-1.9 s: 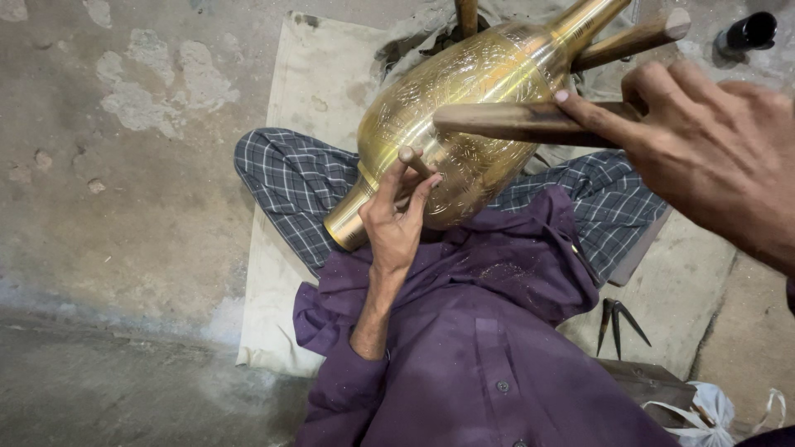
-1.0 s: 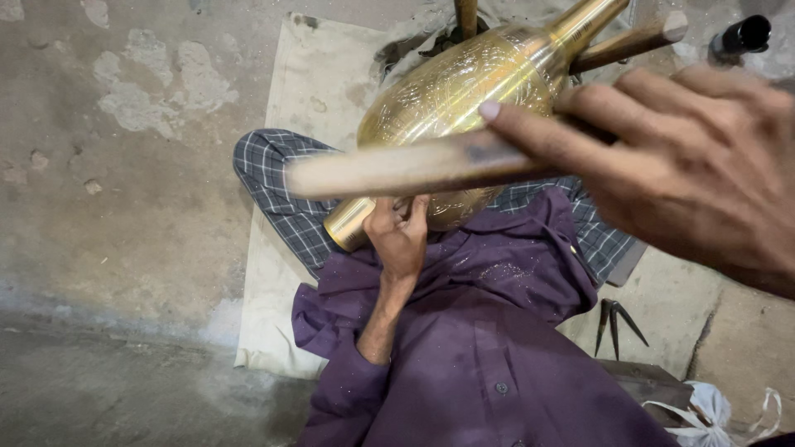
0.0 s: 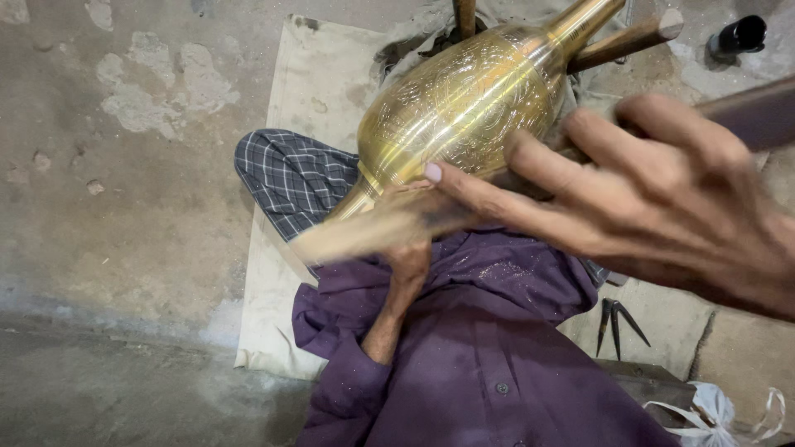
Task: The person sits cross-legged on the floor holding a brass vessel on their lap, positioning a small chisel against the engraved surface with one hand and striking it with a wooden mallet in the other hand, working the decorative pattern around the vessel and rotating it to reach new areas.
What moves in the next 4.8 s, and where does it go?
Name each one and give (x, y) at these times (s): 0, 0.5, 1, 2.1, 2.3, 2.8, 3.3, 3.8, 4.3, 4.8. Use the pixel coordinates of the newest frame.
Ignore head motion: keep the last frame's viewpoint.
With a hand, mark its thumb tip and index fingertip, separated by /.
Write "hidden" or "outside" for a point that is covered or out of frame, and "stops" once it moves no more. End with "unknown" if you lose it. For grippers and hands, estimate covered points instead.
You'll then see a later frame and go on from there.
small chisel: hidden hidden (413, 156) (425, 160) (425, 159) (430, 166) (429, 168) (428, 175) hidden hidden
wooden mallet stick: (534, 184) (525, 182) (562, 111) (552, 129) (556, 131) (558, 139) (561, 142) (556, 147) (537, 169) (517, 204)
left hand: (420, 203)/(402, 185) (417, 200)/(399, 186) (425, 168)/(409, 136) (429, 175)/(418, 142) (424, 179)/(416, 139) (423, 185)/(419, 146) (424, 190)/(415, 152) (428, 187)/(421, 158) (416, 197)/(405, 182) (432, 215)/(406, 195)
right hand: (541, 184)/(448, 181) (590, 180)/(511, 158) (611, 148)/(575, 88) (622, 141)/(567, 91) (613, 146)/(566, 88) (622, 151)/(582, 100) (625, 148)/(576, 104) (633, 144)/(576, 109) (611, 153)/(537, 136) (573, 208)/(488, 204)

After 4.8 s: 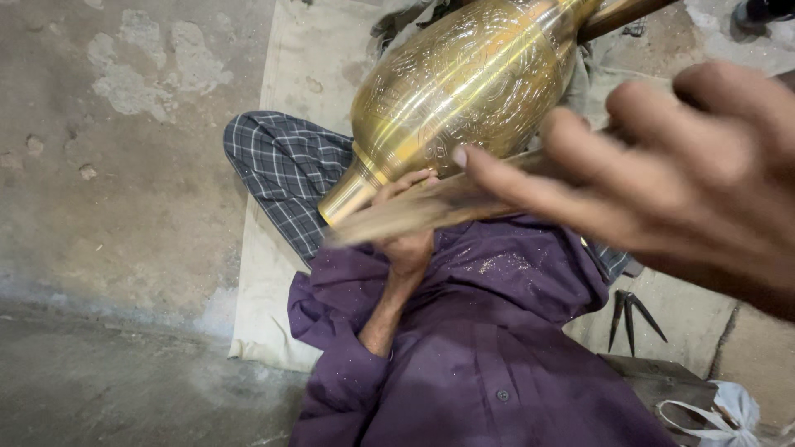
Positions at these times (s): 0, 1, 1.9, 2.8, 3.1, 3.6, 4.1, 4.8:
small chisel: hidden (407, 195) hidden (454, 161) (470, 165) (477, 149) (497, 173) (497, 173)
wooden mallet stick: (522, 180) (528, 192) (538, 141) (588, 134) (608, 141) (611, 155) (592, 152) (617, 192)
left hand: (433, 200)/(406, 180) (437, 191)/(420, 181) (426, 183)/(414, 165) (441, 182)/(447, 149) (449, 182)/(474, 152) (452, 174)/(479, 126) (453, 174)/(486, 156) (455, 174)/(497, 152)
right hand: (584, 184)/(489, 180) (598, 165)/(493, 184) (616, 126)/(532, 107) (634, 152)/(617, 89) (613, 169)/(630, 125) (602, 200)/(628, 152) (598, 206)/(625, 161) (589, 215)/(616, 192)

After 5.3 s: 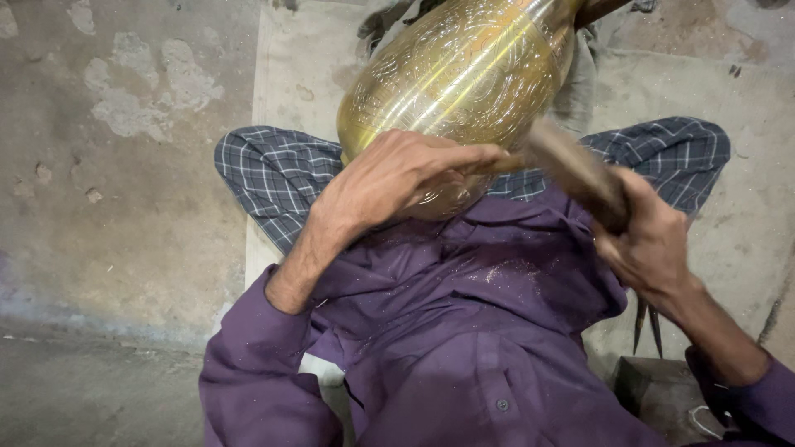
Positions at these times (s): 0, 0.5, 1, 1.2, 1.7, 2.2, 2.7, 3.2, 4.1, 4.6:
small chisel: (499, 165) (421, 122) (431, 126) (427, 121) (421, 127) (404, 164) (414, 162) (423, 160) (449, 156) (437, 159)
wooden mallet stick: (581, 176) (611, 100) (591, 56) (558, 64) (565, 53) (562, 116) (497, 158) (561, 135) (596, 130) (576, 149)
left hand: (464, 182)/(502, 147) (434, 151)/(408, 104) (430, 153)/(420, 109) (431, 152)/(416, 106) (429, 155)/(410, 113) (427, 177)/(387, 146) (419, 182)/(399, 164) (428, 176)/(422, 147) (440, 180)/(440, 150) (439, 184)/(437, 161)
right hand: (593, 205)/(607, 183) (614, 178)/(653, 106) (653, 105)/(628, 25) (652, 100)/(597, 30) (661, 106)/(607, 31) (645, 139)/(618, 75) (608, 172)/(539, 119) (646, 145)/(598, 87) (648, 155)/(633, 87) (660, 156)/(621, 113)

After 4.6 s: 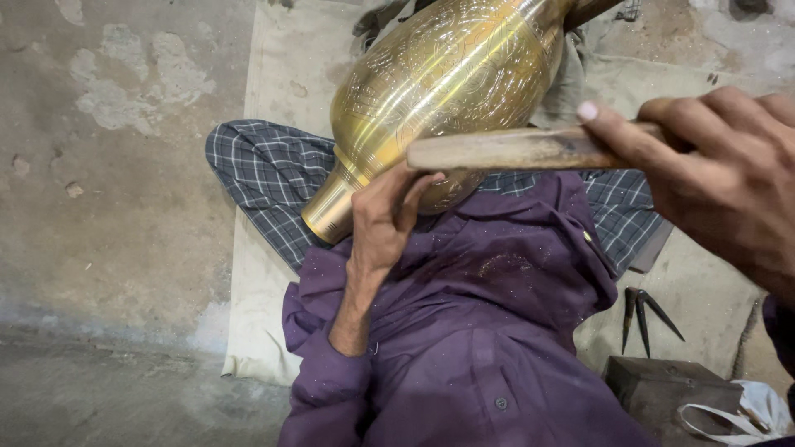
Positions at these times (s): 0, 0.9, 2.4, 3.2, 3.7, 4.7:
small chisel: (429, 157) (408, 161) hidden (436, 160) (442, 156) (311, 77)
wooden mallet stick: (565, 148) (580, 117) (542, 188) (577, 110) (601, 132) (528, 183)
left hand: (431, 182)/(430, 158) (420, 176)/(400, 143) (428, 198)/(429, 183) (431, 180)/(432, 147) (432, 181)/(432, 146) (309, 79)/(337, 79)
right hand: (645, 155)/(608, 111) (666, 144)/(619, 84) (618, 188)/(537, 166) (609, 157)/(605, 90) (614, 156)/(616, 97) (501, 220)/(507, 161)

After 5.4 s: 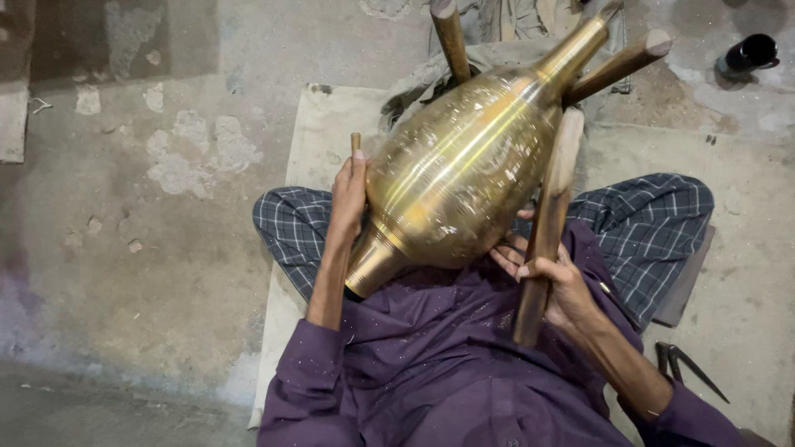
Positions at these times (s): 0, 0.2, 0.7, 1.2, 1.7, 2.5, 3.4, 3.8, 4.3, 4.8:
engraved brass vase: (463, 166) (466, 167) (483, 169) stops
small chisel: (356, 149) (359, 151) (344, 180) (395, 164) (401, 163) (404, 164) (418, 167) (417, 169) (440, 163) (484, 180)
wooden mallet stick: (549, 228) (549, 229) (585, 229) (568, 182) (542, 123) (547, 112) (548, 124) (544, 101) (538, 105) (586, 199)
left hand: (359, 147)/(370, 151) (362, 153)/(374, 161) (343, 182)/(354, 172) (416, 179)/(376, 144) (420, 180)/(389, 150) (423, 181)/(392, 151) (431, 188)/(411, 154) (433, 190)/(410, 156) (437, 188)/(435, 149) (458, 206)/(486, 167)
right hand: (527, 275)/(525, 214) (525, 276)/(523, 215) (558, 263)/(564, 213) (569, 255)/(577, 182) (576, 191)/(578, 115) (572, 117)/(520, 77) (582, 131)/(527, 79) (598, 127)/(557, 66) (615, 157)/(582, 100) (600, 228)/(623, 173)

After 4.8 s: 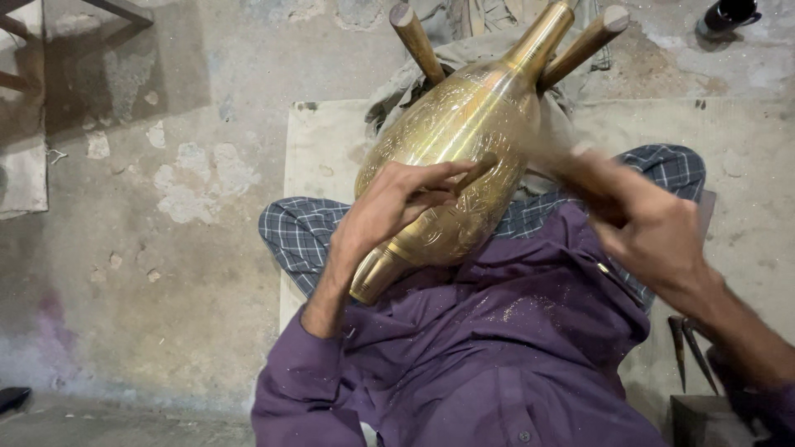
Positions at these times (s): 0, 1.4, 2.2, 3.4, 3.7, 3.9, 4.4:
small chisel: (472, 174) (473, 170) (410, 173) (416, 171) (414, 171) (417, 176) (435, 168)
wooden mallet stick: (578, 180) (568, 157) (570, 150) (541, 131) (549, 128) (537, 116) (543, 125)
left hand: (450, 202)/(473, 161) (451, 198)/(470, 155) (429, 190)/(402, 158) (431, 195)/(410, 162) (428, 195)/(410, 158) (430, 198)/(410, 163) (438, 198)/(430, 158)
right hand: (597, 207)/(610, 149) (600, 207)/(604, 164) (601, 174)/(568, 122) (598, 145)/(554, 100) (603, 143)/(555, 90) (607, 133)/(558, 71) (603, 152)/(584, 101)

